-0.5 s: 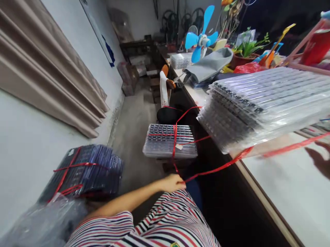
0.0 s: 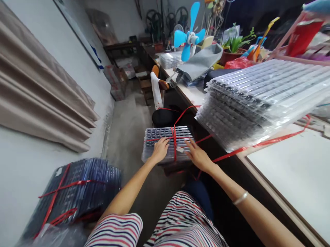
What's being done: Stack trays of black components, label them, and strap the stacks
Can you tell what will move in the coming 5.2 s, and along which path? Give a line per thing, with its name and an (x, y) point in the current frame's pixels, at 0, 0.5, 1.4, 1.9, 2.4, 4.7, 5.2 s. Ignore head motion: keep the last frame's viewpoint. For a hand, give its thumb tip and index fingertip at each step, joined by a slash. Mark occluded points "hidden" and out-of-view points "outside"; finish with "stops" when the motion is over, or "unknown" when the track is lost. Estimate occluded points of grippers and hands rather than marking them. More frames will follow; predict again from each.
long red plastic strap: (240, 150) (240, 150) (240, 150) (240, 150) (240, 150) (251, 155) (250, 145)
knotted red plastic strap: (175, 139) (175, 139) (175, 139) (175, 139) (175, 139) (174, 140) (170, 134)
left hand: (167, 144)/(169, 140) (174, 139)/(173, 133) unknown

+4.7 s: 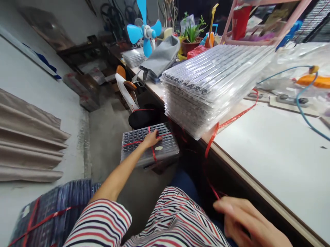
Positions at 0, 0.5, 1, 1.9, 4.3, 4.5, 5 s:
long red plastic strap: (212, 139) (213, 130) stops
knotted red plastic strap: (152, 141) (138, 138) (102, 130) stops
clear tray of black components: (219, 69) (219, 69) (219, 69) (202, 77) (297, 178) (297, 182) outside
clear ribbed plastic tray lid: (219, 67) (219, 67) (219, 67) (201, 78) (275, 165) (269, 168) (329, 134)

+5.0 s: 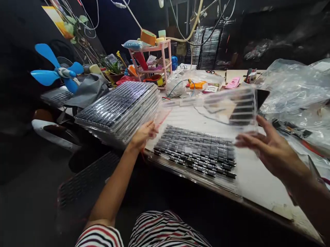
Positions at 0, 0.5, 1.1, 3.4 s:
clear tray of black components: (196, 152) (194, 152) (191, 150) (184, 149)
clear ribbed plastic tray lid: (206, 115) (197, 97) (188, 108) (188, 108)
left hand: (158, 122)/(160, 122) (159, 151)/(163, 145) (159, 161)/(163, 153) (80, 190)/(80, 185)
right hand: (244, 136)/(249, 117) (211, 105)/(224, 97) (186, 161)/(186, 159) (148, 200)/(142, 187)

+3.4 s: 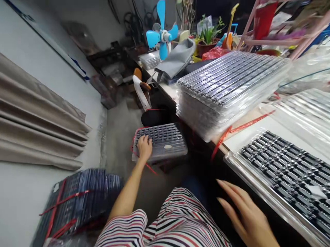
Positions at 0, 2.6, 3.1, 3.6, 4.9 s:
clear tray of black components: (291, 178) (291, 178) (291, 178) (291, 178) (327, 200)
left hand: (150, 140)/(150, 136) (174, 138)/(176, 138) (177, 136)/(178, 136) (198, 144)/(201, 145) (267, 181)/(273, 156)

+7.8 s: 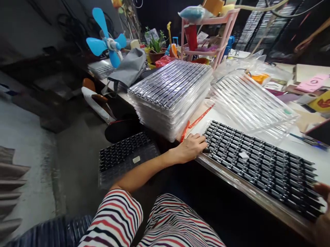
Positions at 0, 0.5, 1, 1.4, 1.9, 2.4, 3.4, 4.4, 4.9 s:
handful of black components: hidden hidden hidden hidden hidden (150, 152) (188, 175) (248, 177) (231, 172)
left hand: (200, 146)/(202, 149) (145, 145)/(150, 143) (140, 146)/(142, 146) (138, 142)/(141, 142) (142, 140)/(146, 140) (143, 140)/(146, 139) (145, 139)/(147, 138) (209, 159)/(212, 157) (183, 149)/(191, 143)

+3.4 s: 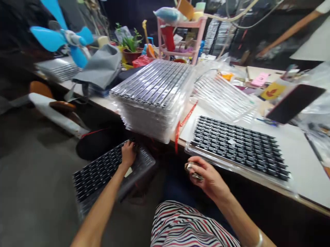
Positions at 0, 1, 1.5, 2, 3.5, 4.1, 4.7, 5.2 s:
handful of black components: (194, 172) (245, 160) (231, 159) hidden hidden hidden hidden hidden
left hand: (135, 146)/(137, 145) (209, 152)/(210, 150) (183, 148)/(190, 140) (182, 142)/(179, 128) (140, 152)/(144, 151) (134, 145)/(136, 144) (123, 144)/(124, 143) (101, 170)/(101, 170)
right hand: (191, 165)/(189, 161) (248, 159)/(243, 155) (237, 164)/(233, 157) (327, 191)/(323, 186) unknown

